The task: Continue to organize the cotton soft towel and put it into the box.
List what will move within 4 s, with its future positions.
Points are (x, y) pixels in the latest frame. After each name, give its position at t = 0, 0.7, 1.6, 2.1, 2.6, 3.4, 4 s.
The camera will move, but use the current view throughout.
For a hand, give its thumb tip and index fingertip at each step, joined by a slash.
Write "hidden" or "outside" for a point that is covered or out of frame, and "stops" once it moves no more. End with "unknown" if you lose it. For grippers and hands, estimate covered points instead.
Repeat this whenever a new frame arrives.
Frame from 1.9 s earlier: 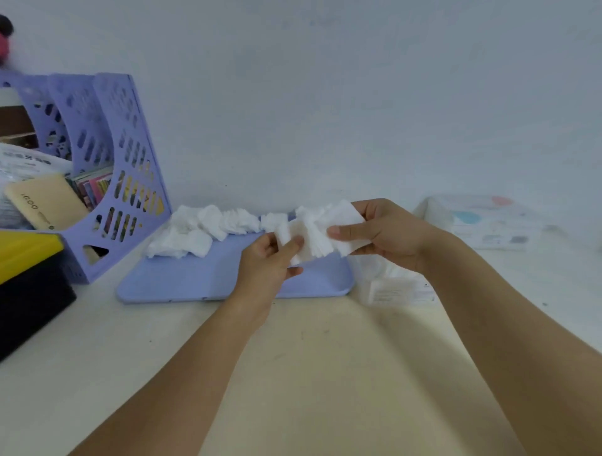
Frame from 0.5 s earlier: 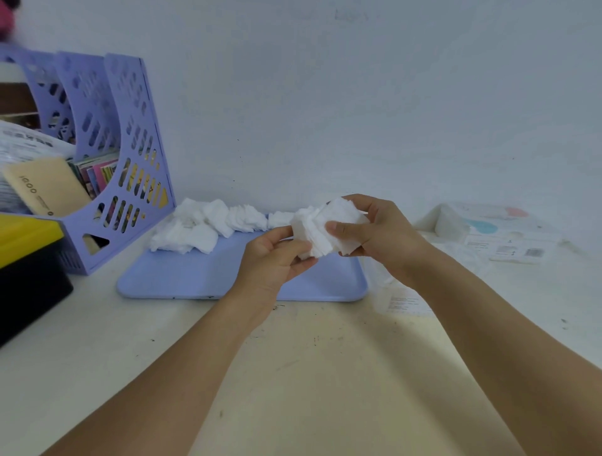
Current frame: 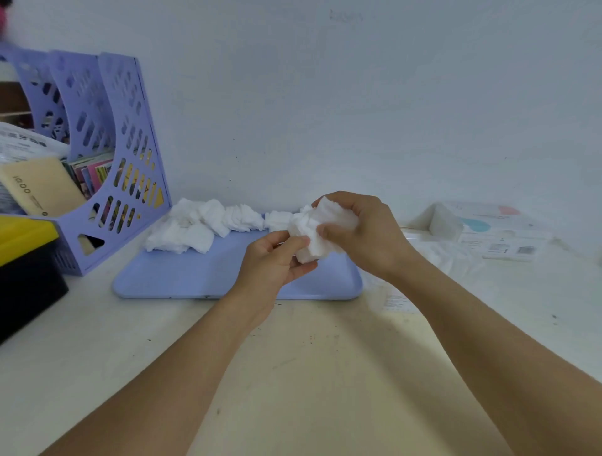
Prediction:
left hand: (305, 241)/(310, 235) (307, 234)/(308, 200) (308, 239)/(307, 208) (314, 240)/(306, 211) (308, 238)/(304, 213) (322, 243)/(327, 220) (332, 241)/(325, 217)
right hand: (323, 227)/(314, 210) (324, 205)/(316, 207) (328, 213)/(327, 221) (324, 213)/(325, 222) (317, 212)/(319, 210) (323, 215)/(316, 212) (331, 207)/(328, 209)

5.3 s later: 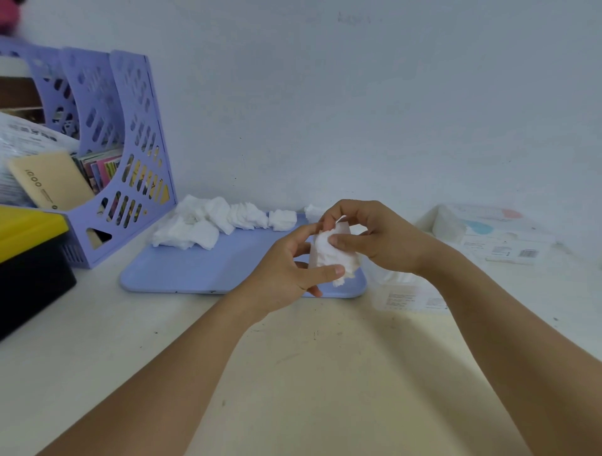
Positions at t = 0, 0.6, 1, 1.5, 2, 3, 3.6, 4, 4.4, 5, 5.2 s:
stack of white cotton pads: (334, 254) (330, 249) (337, 245) (335, 255) (333, 247) (329, 244) (340, 251) (336, 250) (333, 240) (328, 250) (332, 252)
left hand: (343, 269)/(338, 229) (338, 262)/(333, 229) (338, 266)/(334, 229) (343, 273)/(341, 235) (336, 260)/(334, 230) (334, 259)/(330, 223) (338, 264)/(338, 232) (338, 263)/(329, 218) (315, 263)/(315, 205) (311, 237)/(319, 233) (317, 244)/(320, 232)
right hand: (332, 236)/(328, 231) (336, 224)/(328, 222) (351, 215)/(340, 214) (332, 231)/(327, 226) (339, 215)/(336, 215) (326, 232)/(318, 218) (350, 218)/(341, 217) (330, 238)/(324, 228) (331, 251)/(326, 217) (319, 241)/(321, 243) (322, 242)/(323, 243)

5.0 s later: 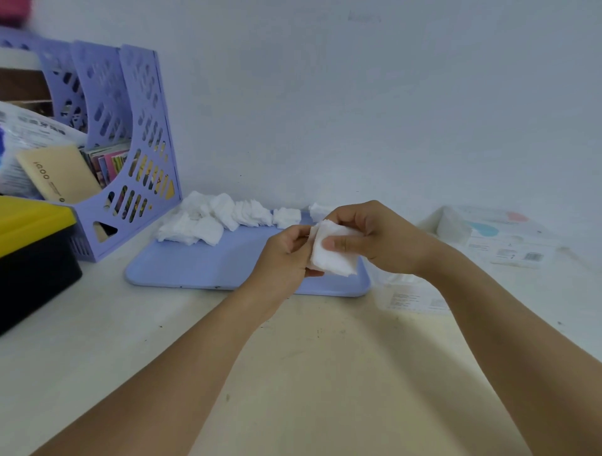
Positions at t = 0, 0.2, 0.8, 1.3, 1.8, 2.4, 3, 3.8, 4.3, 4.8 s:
stack of white cotton pads: (334, 248) (337, 250) (382, 210) (389, 238) (398, 269) (403, 266) (398, 269) hidden hidden hidden
stack of white cotton pads: (189, 229) (189, 229) (189, 229) (189, 229) (189, 229) (189, 229) (189, 229) (189, 229) (191, 234) (282, 237)
left hand: (317, 235)/(324, 231) (322, 242)/(326, 231) (385, 193)/(371, 176) (378, 249)/(369, 229) (383, 263)/(391, 264) (391, 261)/(384, 281) (383, 259)/(383, 274) (177, 226)/(149, 201) (194, 247)/(188, 234) (291, 247)/(285, 249)
right hand: (325, 239)/(327, 241) (327, 240)/(329, 241) (384, 191)/(368, 209) (390, 221)/(384, 240) (387, 257)/(415, 259) (401, 236)/(387, 246) (383, 243)/(376, 246) (233, 244)/(242, 239) (205, 238)/(202, 235) (295, 227)/(296, 229)

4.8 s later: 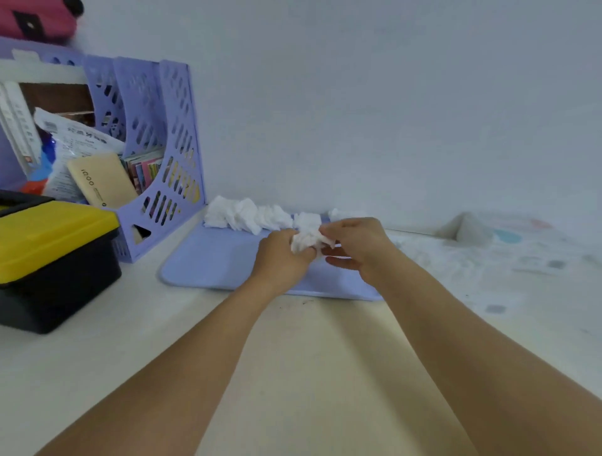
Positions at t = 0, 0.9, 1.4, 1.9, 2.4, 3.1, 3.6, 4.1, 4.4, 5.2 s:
stack of white cotton pads: (309, 241) (354, 237) (356, 240) (338, 230) (336, 228) (347, 238) (346, 236) (344, 229) (348, 230) (343, 243)
left hand: (317, 251)/(312, 253) (350, 242)/(353, 223) (345, 240)/(359, 237) (331, 223)/(346, 222) (324, 223)/(335, 222) (339, 224)/(351, 228) (348, 224)/(364, 224) (336, 215)/(363, 218) (325, 211)/(365, 220) (360, 238)/(364, 227)
right hand: (321, 231)/(322, 233) (357, 232)/(355, 231) (352, 239)/(356, 221) (349, 230)/(348, 236) (368, 222)/(363, 224) (353, 230)/(351, 226) (343, 202)/(337, 191) (327, 262)/(344, 181) (325, 258)/(342, 189) (326, 277)/(327, 205)

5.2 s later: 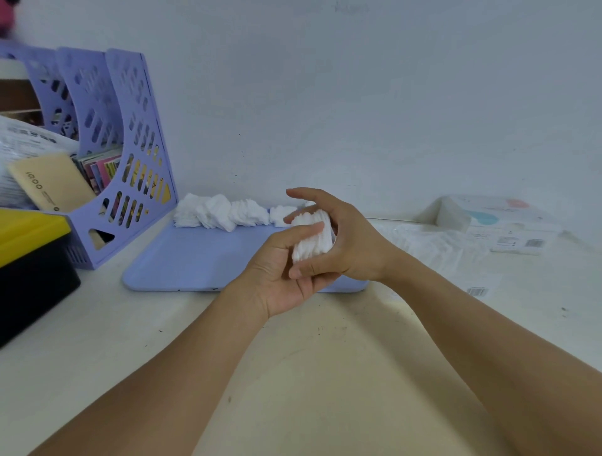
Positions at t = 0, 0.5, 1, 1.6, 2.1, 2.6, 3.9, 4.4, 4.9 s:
stack of white cotton pads: (311, 235) (308, 245) (309, 244) (320, 250) (320, 231) (328, 239) (418, 180) (389, 203) (398, 228)
left hand: (326, 229)/(334, 218) (330, 228)/(338, 227) (330, 237)/(340, 234) (325, 222)/(347, 226) (314, 213)/(340, 220) (348, 247)/(357, 224) (382, 244)/(381, 239) stops
right hand: (295, 272)/(293, 197) (298, 282)/(284, 201) (305, 278)/(290, 211) (335, 270)/(296, 225) (302, 261)/(290, 197) (333, 222)/(308, 217) (420, 169)/(410, 179) (387, 195)/(378, 208) (393, 233)/(401, 239)

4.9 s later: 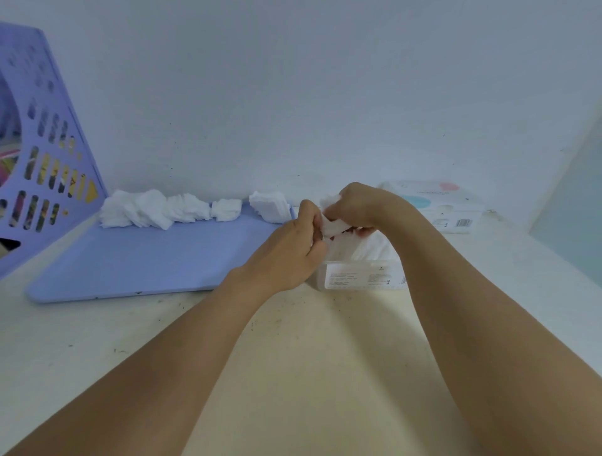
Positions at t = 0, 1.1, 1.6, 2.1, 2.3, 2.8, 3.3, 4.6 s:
stack of white cotton pads: (334, 216) (336, 244) (331, 240) (330, 233) (328, 234) hidden hidden hidden
small stack of white cotton pads: (270, 207) (270, 207) (270, 207) (270, 207) (270, 207) (261, 203) (258, 220) (240, 229)
left hand: (319, 235)/(317, 230) (325, 239)/(318, 236) (327, 235)/(324, 242) (320, 232)/(315, 242) (322, 232)/(328, 220) (205, 220)/(213, 216) (222, 221)/(224, 213) (236, 216)/(257, 215)
right hand: (330, 221)/(337, 226) (331, 239)/(341, 242) (338, 249)/(337, 262) (341, 240)/(331, 255) (342, 246)/(330, 257) (256, 222)/(262, 181) (255, 229)/(238, 214) (241, 238)/(230, 191)

